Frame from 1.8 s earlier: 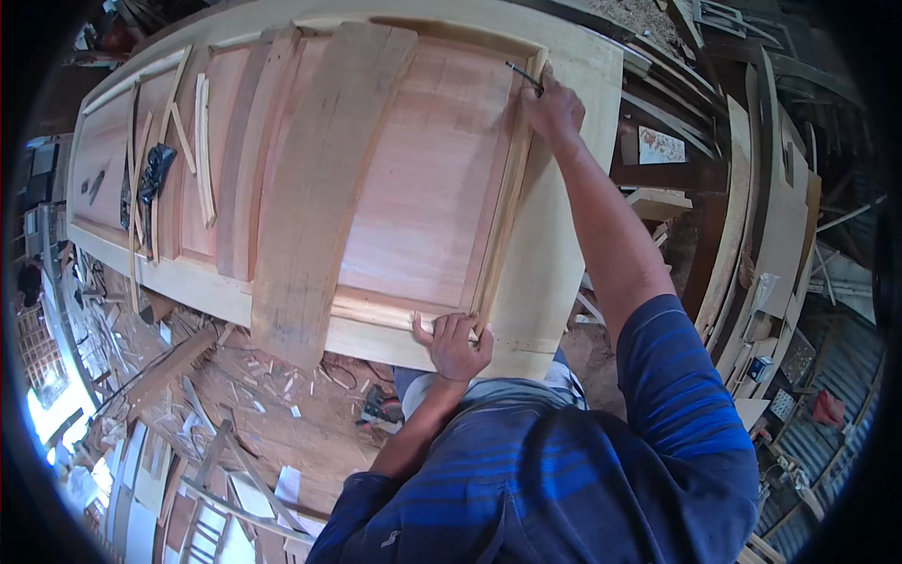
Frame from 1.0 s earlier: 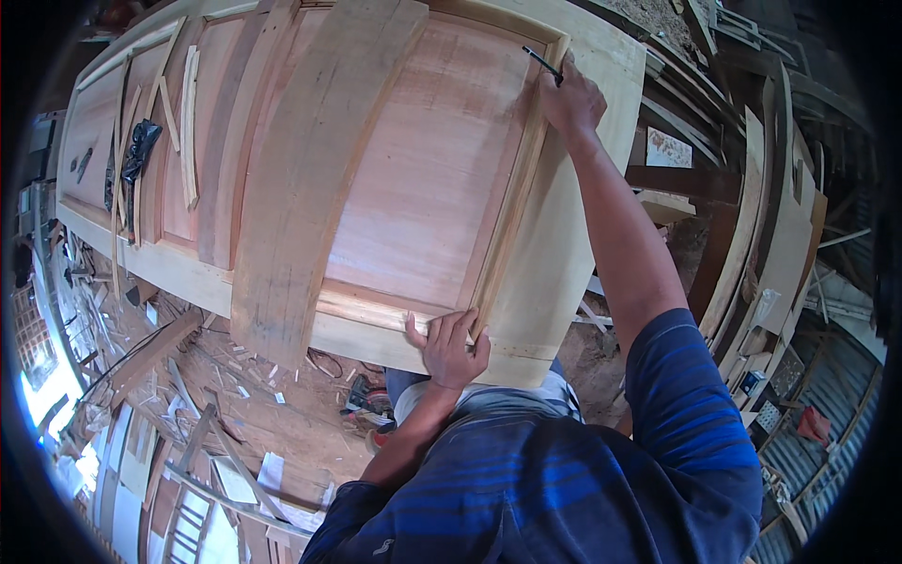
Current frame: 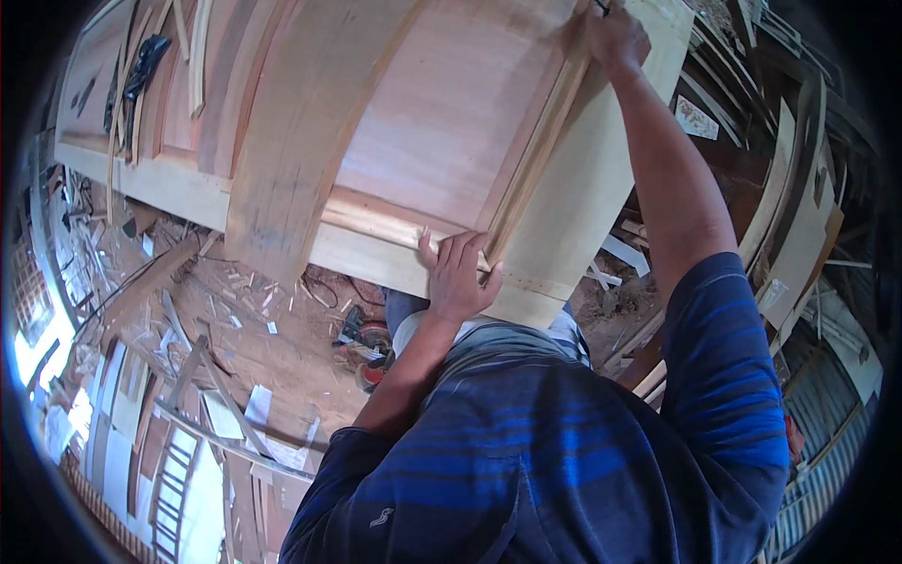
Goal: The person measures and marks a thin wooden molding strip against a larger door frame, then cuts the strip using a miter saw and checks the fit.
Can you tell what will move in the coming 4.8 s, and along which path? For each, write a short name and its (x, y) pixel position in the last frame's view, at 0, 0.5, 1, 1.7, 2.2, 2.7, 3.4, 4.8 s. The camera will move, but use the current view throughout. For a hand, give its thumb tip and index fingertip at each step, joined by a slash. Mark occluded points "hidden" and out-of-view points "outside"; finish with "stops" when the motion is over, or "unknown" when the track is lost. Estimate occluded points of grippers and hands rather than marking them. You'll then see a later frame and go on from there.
dark pencil: (602, 6) (595, 0) (605, 78) (454, 371) (387, 428) (424, 409) (417, 374) (314, 459)
long thin wooden molding strip: hidden hidden hidden (457, 397) (457, 397) (457, 397) (457, 400) (407, 512)
left hand: (498, 264)/(486, 235) (495, 271)/(485, 248) (487, 278)/(478, 243) (460, 291)/(484, 274) (472, 257)/(490, 255) (394, 371)/(411, 372) (450, 382)/(456, 380) (410, 532)/(416, 527)
right hand: (594, 7)/(611, 4) (590, 6)/outside (595, 79)/(637, 75) (453, 367)/(453, 361) (385, 430)/(387, 422) (422, 412)/(418, 406) (412, 374)/(410, 373) (314, 456)/(318, 459)

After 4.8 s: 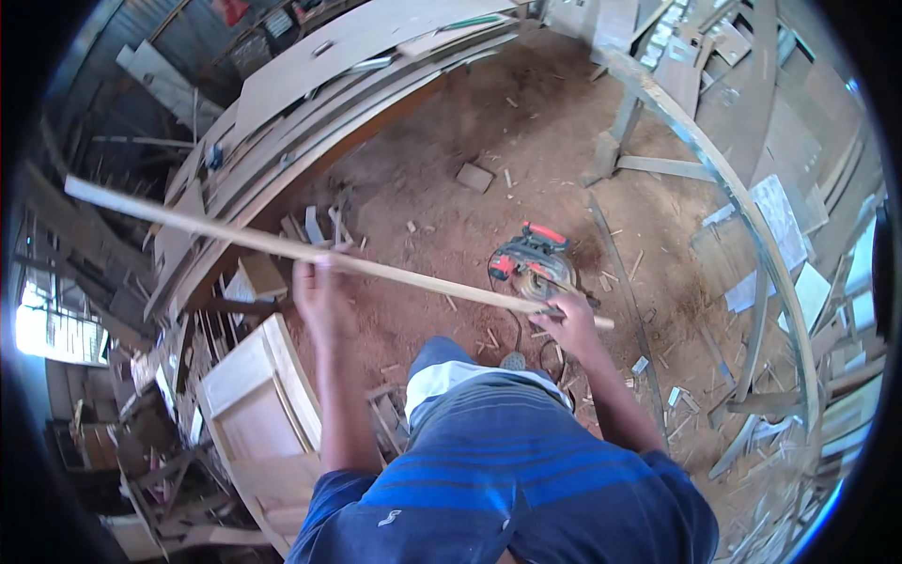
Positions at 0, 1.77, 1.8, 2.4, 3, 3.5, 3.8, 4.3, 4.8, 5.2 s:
dark pencil: (550, 312) hidden hidden (739, 362) (683, 278) (594, 183) (574, 178) (553, 150) (558, 227) (559, 268)
long thin wooden molding strip: (345, 262) (276, 491) (274, 472) (452, 325) (610, 319) (556, 325) (553, 327) (598, 293) (607, 317) (591, 335)
left hand: (323, 254)/(328, 248) (262, 518)/(253, 506) (260, 502)/(252, 489) (530, 369)/(532, 364) (556, 343)/(563, 348) (516, 410)/(522, 410) (529, 413)/(536, 410) (593, 380)/(597, 376) (621, 393)/(628, 387) (612, 399)/(611, 408)
right hand: (533, 322)/(550, 306) (490, 384)/(490, 379) (504, 379)/(504, 374) (733, 353)/(723, 358) (756, 189)/(750, 186) (586, 198)/(582, 202) (568, 196)/(568, 200) (553, 163)/(548, 165) (563, 239)/(559, 239) (562, 277)/(561, 277)

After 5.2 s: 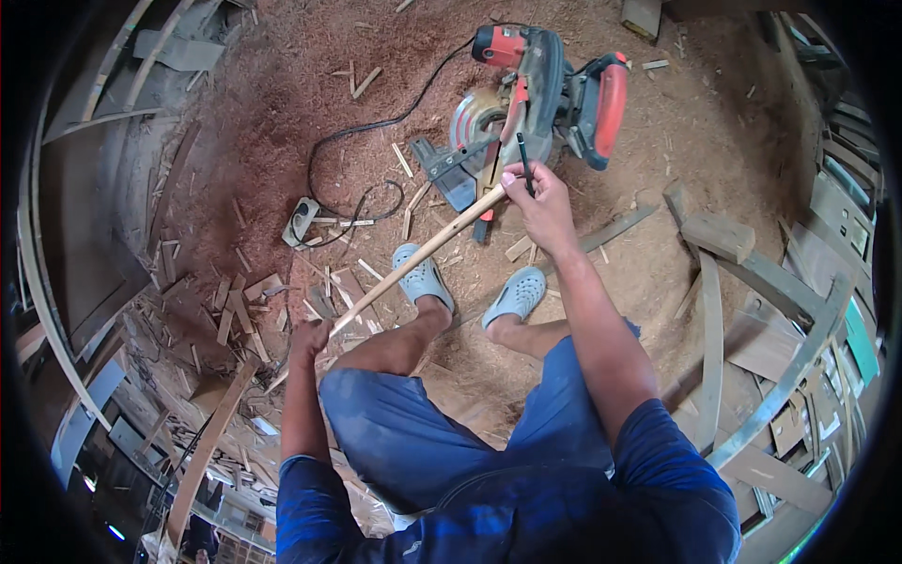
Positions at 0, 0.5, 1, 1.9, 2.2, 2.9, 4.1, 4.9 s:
dark pencil: (524, 164) (432, 61) (655, 101) (644, 95) (624, 126) (630, 134) hidden hidden
long thin wooden molding strip: (390, 279) (337, 203) (371, 252) (422, 213) (429, 204) stops
red and gray miter saw: (533, 113) (533, 113) (533, 113) (532, 141) (525, 157) (532, 153) (536, 144) (518, 150)
left hand: (329, 325)/(321, 326) (296, 268)/(305, 275) (365, 271)/(356, 268) (414, 216)/(409, 240) (421, 205)/(416, 229) (431, 195)/(424, 192) (440, 194)/(423, 170) (435, 198)/(421, 185)
right hand: (505, 177)/(504, 173) (425, 72)/(426, 65) (632, 72)/(620, 58) (638, 110)/(619, 126) (627, 135)/(603, 140) (591, 142)/(604, 137) (593, 118)/(605, 105) (588, 134)/(596, 130)

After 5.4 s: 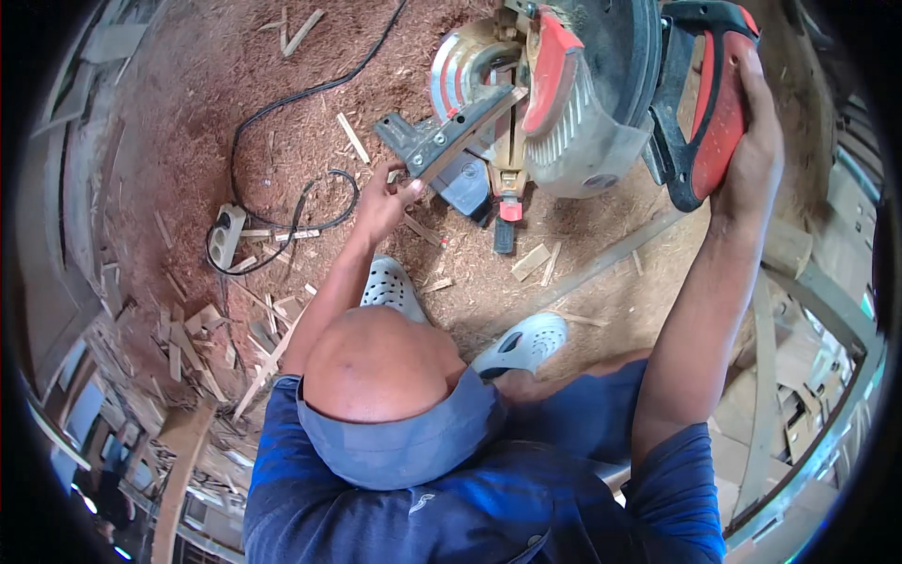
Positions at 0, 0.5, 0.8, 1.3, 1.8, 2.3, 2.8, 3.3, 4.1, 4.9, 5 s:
dark pencil: hidden (719, 142) (531, 207) (525, 204) (519, 197) (599, 143) (735, 58) (746, 128) (731, 156) (722, 168) (720, 169)
long thin wooden molding strip: (400, 197) (343, 271) (345, 270) (346, 264) (349, 261) (348, 261) (356, 259) stops
red and gray miter saw: (585, 92) (591, 36) (591, 36) (603, 40) (603, 32) (606, 22) (601, 93) (597, 106) (592, 110) (586, 115) (585, 115)
right hand: (748, 59)/(722, 42) (722, 148)/(690, 138) (518, 203)/(513, 214) (506, 210)/(503, 206) (516, 208)/(526, 204) unknown

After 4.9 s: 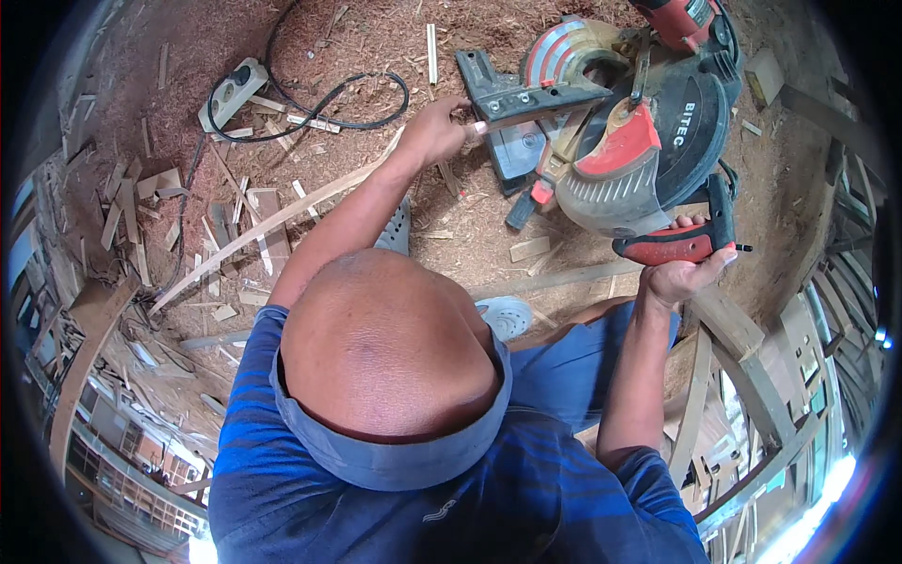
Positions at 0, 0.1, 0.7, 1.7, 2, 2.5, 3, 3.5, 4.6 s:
dark pencil: (743, 248) (741, 248) (718, 253) (779, 226) (772, 232) (758, 239) (748, 242) (738, 245) (785, 221)
red and gray miter saw: (638, 148) (638, 148) (627, 149) (659, 138) (656, 140) (647, 144) (641, 144) (637, 145) (662, 138)
right hand: (737, 258)/(706, 216) (736, 259)/(705, 215) (709, 263)/(680, 219) (775, 241)/(743, 206) (767, 245)/(736, 208) (753, 253)/(720, 212) (743, 257)/(712, 215) (733, 258)/(702, 217) (782, 235)/(745, 196)

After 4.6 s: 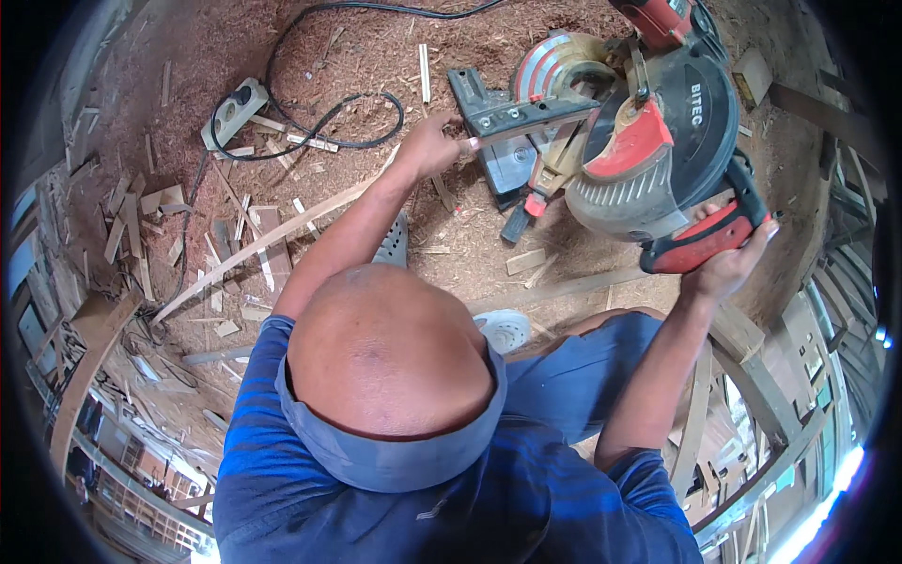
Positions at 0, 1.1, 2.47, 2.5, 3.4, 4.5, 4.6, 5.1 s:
long thin wooden molding strip: (366, 186) (163, 525) hidden hidden hidden hidden hidden hidden
left hand: (478, 147)/(458, 126) (136, 543)/(183, 520) unknown

